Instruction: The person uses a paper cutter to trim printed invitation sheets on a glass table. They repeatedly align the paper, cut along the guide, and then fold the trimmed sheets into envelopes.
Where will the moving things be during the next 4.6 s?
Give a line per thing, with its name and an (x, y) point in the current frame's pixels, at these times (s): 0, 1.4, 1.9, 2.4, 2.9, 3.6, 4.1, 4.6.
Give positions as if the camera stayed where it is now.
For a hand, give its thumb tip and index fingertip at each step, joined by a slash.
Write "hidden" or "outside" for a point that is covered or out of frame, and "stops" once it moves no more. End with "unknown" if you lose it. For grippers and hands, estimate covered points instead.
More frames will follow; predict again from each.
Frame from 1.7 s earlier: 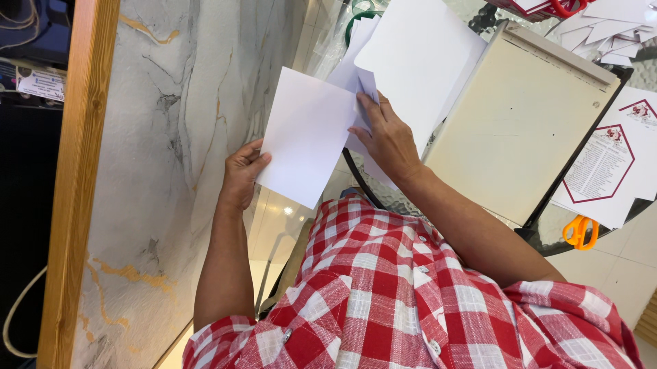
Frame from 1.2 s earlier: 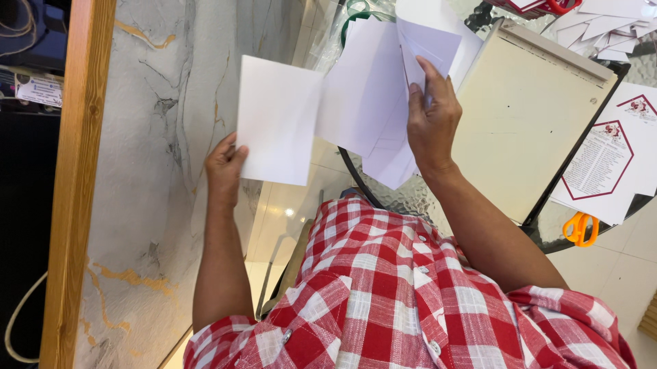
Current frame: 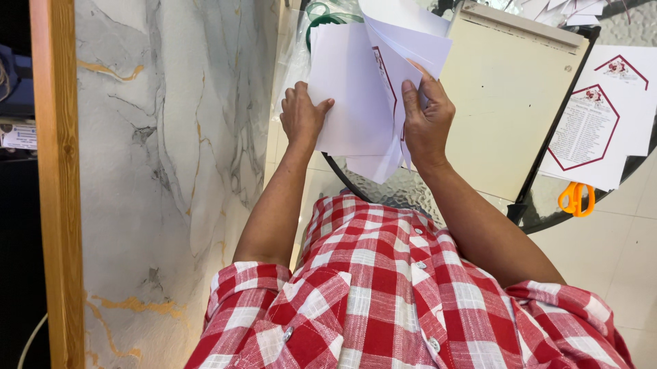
stack of white half sheets: (349, 90) (345, 87) (319, 105) (369, 154) (401, 163) (374, 143) (246, 132) (312, 82)
stack of full-size invitation sheets: (409, 62) (430, 64) (423, 67) (416, 73) (424, 78) (416, 53) (382, 69) (403, 75)
white card with angled corners: (374, 164) (374, 164) (374, 164) (394, 171) (394, 173) hidden hidden hidden
left hand: (332, 100)/(306, 89) (285, 110)/(267, 92) (270, 125)/(252, 106) (343, 160)/(328, 153) (342, 159)/(318, 151) (301, 160)/(281, 146) (231, 163)/(209, 156) (260, 128)/(239, 114)
right hand: (406, 84)/(409, 64) (437, 73)/(441, 53) (430, 75)/(433, 54) (420, 79)/(423, 57) (430, 85)/(430, 63) (408, 88)/(419, 57) (326, 143)/(316, 95) (377, 104)/(359, 112)

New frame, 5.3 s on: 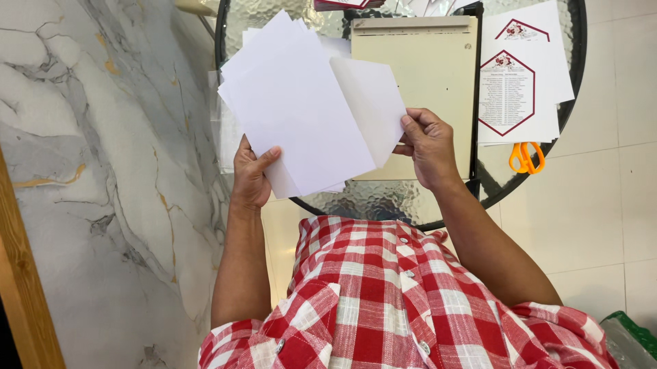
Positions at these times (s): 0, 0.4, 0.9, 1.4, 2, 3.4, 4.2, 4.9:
stack of white half sheets: (298, 111) (339, 109) (388, 118) (414, 133) (416, 108) (418, 103) (423, 109) (415, 119)
white card with angled corners: (372, 105) (402, 99) hidden hidden hidden hidden hidden hidden
left hand: (279, 146)/(263, 133) (320, 145)/(304, 132) (369, 138)/(356, 114) (411, 142)/(380, 119) (404, 139)/(384, 117) (385, 85)/(358, 64) (394, 91)/(368, 64) (394, 135)/(379, 93)
right hand: (406, 118)/(400, 114) (418, 122)/(413, 117) (455, 125)/(437, 123) (456, 106)/(446, 105) (435, 124)/(442, 112) (463, 67)/(461, 77) (465, 86)/(453, 78) (467, 89)/(446, 89)

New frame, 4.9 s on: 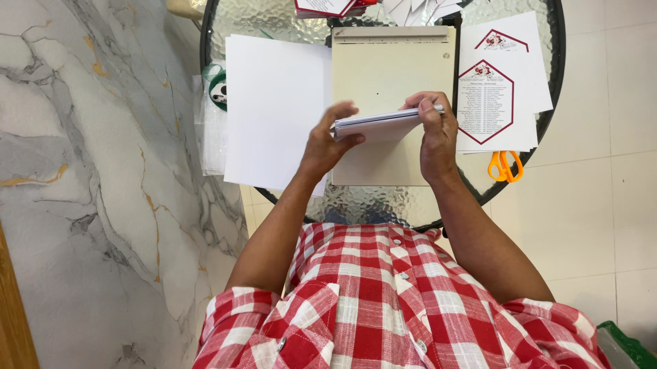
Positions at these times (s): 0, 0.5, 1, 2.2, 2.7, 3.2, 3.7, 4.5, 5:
stack of white half sheets: (385, 127) (381, 123) (159, 128) (156, 145) (152, 141) (244, 128) (222, 180) stops
stack of full-size invitation sheets: (277, 111) (277, 111) (277, 111) (281, 104) (291, 77) (292, 73) (275, 94) stops
left hand: (366, 142)/(350, 101) (362, 135)/(357, 131) (196, 137)/(177, 137) (181, 150)/(172, 148) (179, 154)/(163, 144) (253, 143)/(236, 123) (200, 124)/(227, 121) (212, 146)/(225, 134) (219, 149)/(228, 135)
right hand: (428, 99)/(411, 99) (430, 93)/(414, 96) (299, 158)/(315, 120) (275, 191)/(249, 154) (302, 145)/(299, 116) (297, 145)/(294, 117) (269, 173)/(247, 145) (238, 179)/(241, 152) (234, 177)/(245, 149)

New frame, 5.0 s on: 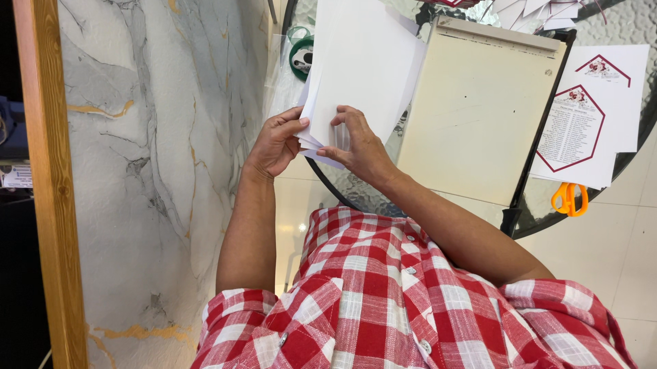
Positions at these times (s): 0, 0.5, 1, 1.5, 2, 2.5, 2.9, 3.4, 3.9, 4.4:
stack of full-size invitation sheets: (359, 74) (324, 104) (333, 73) stops
invitation sheet with red hexagon print: hidden (362, 67) (468, 138) (517, 146) (501, 125) (465, 134) (455, 141) (475, 142) (550, 123) (564, 117)
black paper cutter blade arm: (537, 131) (537, 131) (537, 131) (537, 131) (537, 131) (517, 151) (528, 154) (597, 150) (578, 153) (571, 153)
left hand: (307, 119)/(315, 106) (285, 115)/(283, 99) (426, 87)/(420, 42) (495, 134)/(503, 105) (479, 126)/(481, 90) (447, 129)/(459, 90) (439, 131)/(457, 97) (458, 133)/(479, 99) (537, 120)/(544, 82) (546, 112)/(555, 73)
right hand: (317, 152)/(334, 125) (348, 138)/(350, 141) (543, 145)/(536, 140) (620, 127)/(617, 128) (630, 125)/(634, 121) (516, 220)/(514, 224) (533, 220)/(523, 224) outside/(623, 230) (623, 225)/(595, 228) (615, 225)/(594, 228)

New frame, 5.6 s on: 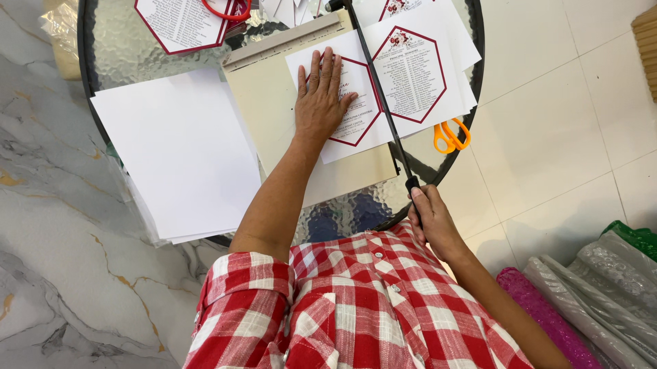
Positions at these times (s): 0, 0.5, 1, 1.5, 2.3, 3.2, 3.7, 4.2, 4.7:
invitation sheet with red hexagon print: (374, 87) (372, 88) (372, 88) (370, 89) (334, 101) (307, 171) (211, 214) (114, 296) (143, 306)
black paper cutter blade arm: (387, 113) (385, 113) (384, 113) (382, 113) (377, 114) (369, 106) stops
left hand: (357, 92)/(338, 56) (356, 92)/(338, 56) (356, 92)/(337, 57) (355, 93)/(336, 56) (352, 98)/(332, 60) (326, 164)/(305, 136) (196, 249)/(193, 235) (126, 330)/(123, 328) (150, 334)/(154, 344)
right hand: (415, 190)/(411, 201) (411, 190)/(407, 200) (410, 190)/(405, 199) (406, 190)/(403, 200) (396, 190)/(397, 199) (338, 214)/(327, 206) (234, 182)/(232, 183) (180, 235)/(148, 220) (171, 253)/(141, 236)

